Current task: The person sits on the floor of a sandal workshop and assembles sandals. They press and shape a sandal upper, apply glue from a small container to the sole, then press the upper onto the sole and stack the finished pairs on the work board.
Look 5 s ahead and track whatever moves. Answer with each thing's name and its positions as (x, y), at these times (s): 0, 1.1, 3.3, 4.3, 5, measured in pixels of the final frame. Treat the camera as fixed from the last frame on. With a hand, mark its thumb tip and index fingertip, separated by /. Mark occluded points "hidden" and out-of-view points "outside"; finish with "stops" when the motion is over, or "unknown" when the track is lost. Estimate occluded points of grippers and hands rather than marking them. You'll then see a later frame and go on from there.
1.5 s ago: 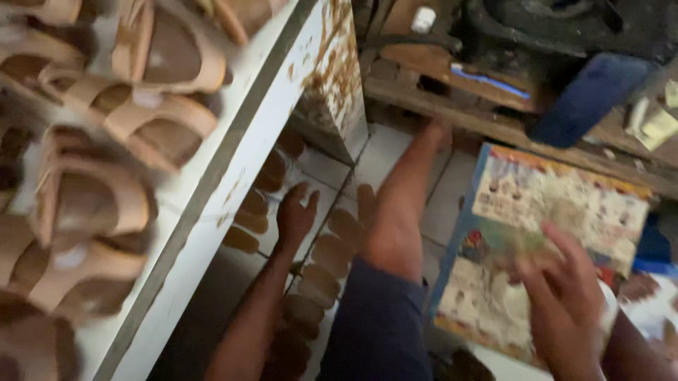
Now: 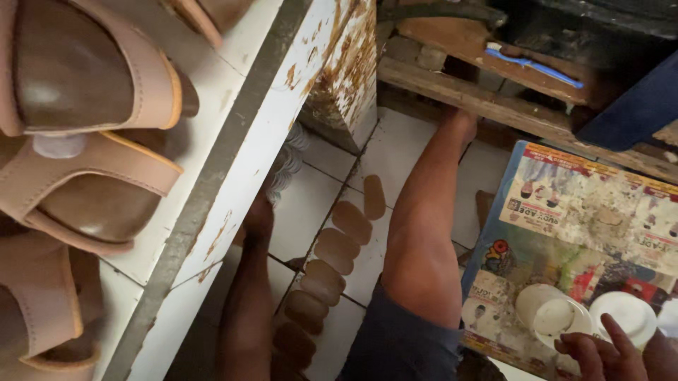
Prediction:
small stack of tan insoles: hidden (244, 238) (247, 251) (559, 242) (553, 232)
left hand: (432, 118)/(427, 99) (438, 126)/(438, 111) (261, 251)/(252, 242) (594, 258)/(574, 200) (562, 235)/(547, 204)
right hand: (581, 339)/(584, 334) (607, 354)/(626, 347) outside (561, 252)/(674, 224) (577, 256)/(644, 217)

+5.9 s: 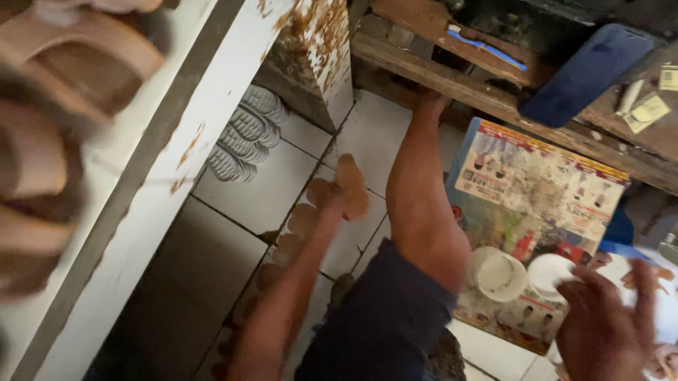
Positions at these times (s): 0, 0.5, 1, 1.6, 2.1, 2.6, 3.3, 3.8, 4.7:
thick stack of tan insoles: (288, 249) (288, 249) (288, 249) (318, 206) (319, 215) (311, 234) (310, 266) (295, 296) (286, 304)
small stack of tan insoles: (351, 187) (373, 195) stops
left hand: (354, 183)/(342, 178) (371, 166)/(359, 169) (348, 168)/(334, 170) (332, 189)/(317, 193) (327, 197)/(311, 202) (310, 226)/(294, 230) (312, 270)/(298, 266) (297, 288)/(281, 284) (292, 301)/(273, 295)
right hand: (610, 291)/(623, 266) (617, 325)/(592, 327) (618, 323)/(596, 328) (614, 321)/(599, 327) (620, 315)/(611, 320) (631, 305)/(626, 307) (538, 284)/(542, 281) (510, 293)/(519, 288) (506, 305)/(520, 294)

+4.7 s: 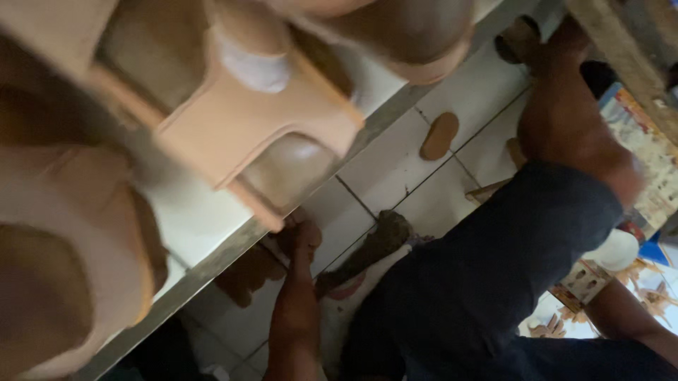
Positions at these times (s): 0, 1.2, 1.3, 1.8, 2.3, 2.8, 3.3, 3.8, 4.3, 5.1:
thick stack of tan insoles: (293, 228) outside (660, 285) (502, 258) (489, 279) (465, 273) (473, 262) (573, 266) outside outside
few tan insoles: (246, 277) (246, 277) (246, 277) (246, 277) (246, 277) (239, 281) (241, 283) (387, 196) outside (672, 168)
left hand: (323, 222)/(299, 212) (653, 300)/(635, 163) (643, 304)/(630, 172) (330, 202)/(326, 197) (318, 202)/(311, 202) (258, 251)/(248, 256) (245, 263)/(234, 270) (385, 164)/(381, 147) outside (648, 135)/(653, 131)
right hand: (561, 266)/(566, 261) (579, 269)/outside (567, 267)/outside (514, 266)/(552, 171) (504, 293)/(554, 217) (478, 287)/(532, 213) (487, 276)/(534, 205) (593, 273)/(614, 208) outside outside

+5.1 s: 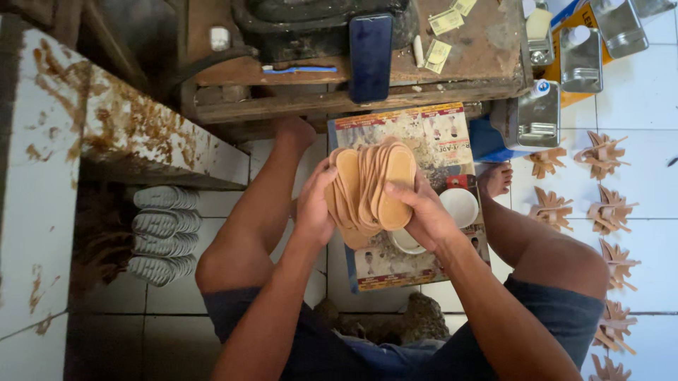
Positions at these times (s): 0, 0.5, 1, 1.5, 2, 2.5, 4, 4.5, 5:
thick stack of tan insoles: (383, 185) (428, 155) (426, 145) (433, 140) (443, 137) (474, 120) stops
few tan insoles: (345, 196) (367, 183) (379, 166) (376, 154) (416, 142) (482, 147) (483, 209) (473, 215) (460, 206)
left hand: (333, 171)/(346, 153) (355, 161)/(365, 154) (372, 151)/(366, 147) (355, 139)/(361, 136) (398, 123)/(398, 119) (424, 147)/(410, 108) (434, 196)/(433, 168) (432, 206)/(430, 179) (427, 191)/(428, 162)
right hand: (389, 186)/(390, 156) (426, 160)/(434, 132) (419, 158)/(471, 107) (432, 144)/(471, 113) (445, 130)/(475, 113) (466, 139)/(508, 87) (446, 174)/(487, 100) (442, 180)/(470, 105) (450, 170)/(485, 101)

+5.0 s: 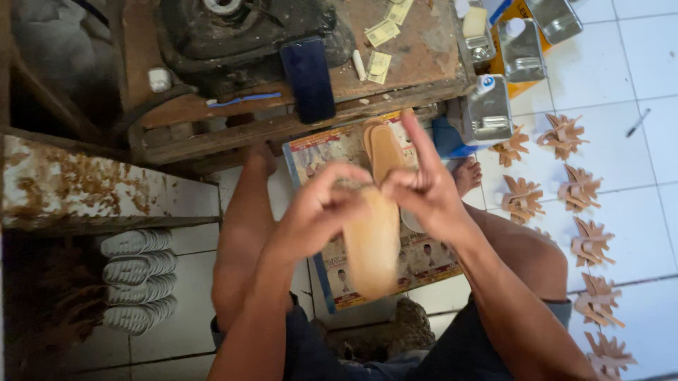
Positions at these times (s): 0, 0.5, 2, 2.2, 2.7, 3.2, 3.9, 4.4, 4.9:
thick stack of tan insoles: (385, 150) (380, 155) (393, 148) (399, 148) (387, 151) (336, 192) (336, 173) (340, 172) (350, 171)
small stack of tan insoles: (275, 240) (275, 240) (275, 240) (275, 240) (275, 240) (275, 240) hidden hidden (180, 256)
few tan insoles: (372, 243) (307, 167) (317, 198) (327, 203) (332, 202) hidden hidden hidden hidden
left hand: (366, 216)/(366, 185) (276, 160)/(291, 145) (315, 191)/(312, 183) (326, 194)/(322, 183) (330, 198)/(319, 189) (309, 191)/(313, 188) (158, 202)/(161, 196) (246, 116)/(241, 118) (212, 198)/(188, 192)
right hand: (386, 191)/(411, 119) (380, 164)/(424, 131) (422, 150)/(389, 146) (429, 148)/(389, 137) (410, 148)/(378, 148) (342, 194)/(365, 158) (351, 197)/(358, 139) (359, 199)/(366, 145) (352, 175)/(385, 134)

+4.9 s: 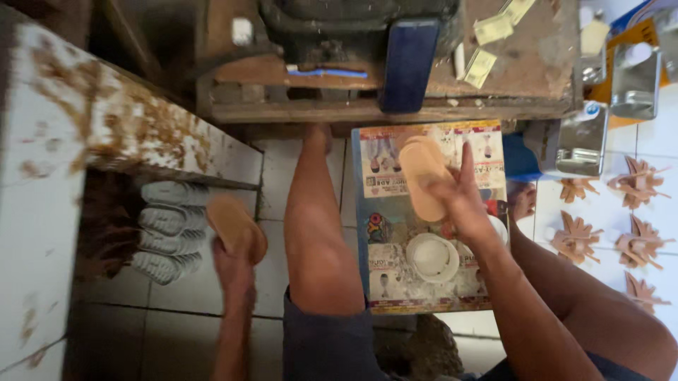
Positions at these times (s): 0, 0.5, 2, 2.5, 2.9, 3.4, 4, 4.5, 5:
thick stack of tan insoles: (426, 177) (431, 177) (484, 156) (476, 155) stops
small stack of tan insoles: (236, 228) (411, 169) hidden hidden hidden hidden hidden hidden hidden
stack of grey treaded soles: (166, 266) (166, 266) (166, 266) (166, 266) (166, 266) (166, 266) (166, 266) (169, 272) (211, 347)
left hand: (274, 173)/(250, 160) (398, 150)/(420, 136) (355, 178)/(350, 170) (351, 164)/(352, 165) (344, 156)/(323, 151) (271, 240)/(269, 212) (242, 119)/(226, 109) (257, 98)/(241, 87) (271, 155)/(268, 144)
right hand: (427, 182)/(468, 144) (454, 210)/(472, 135) (484, 146)/(533, 109) (503, 139)/(524, 125) (533, 183)/(554, 170) (410, 274)/(432, 223) (462, 286)/(490, 262) (464, 303)/(490, 273) (483, 277)/(528, 249)

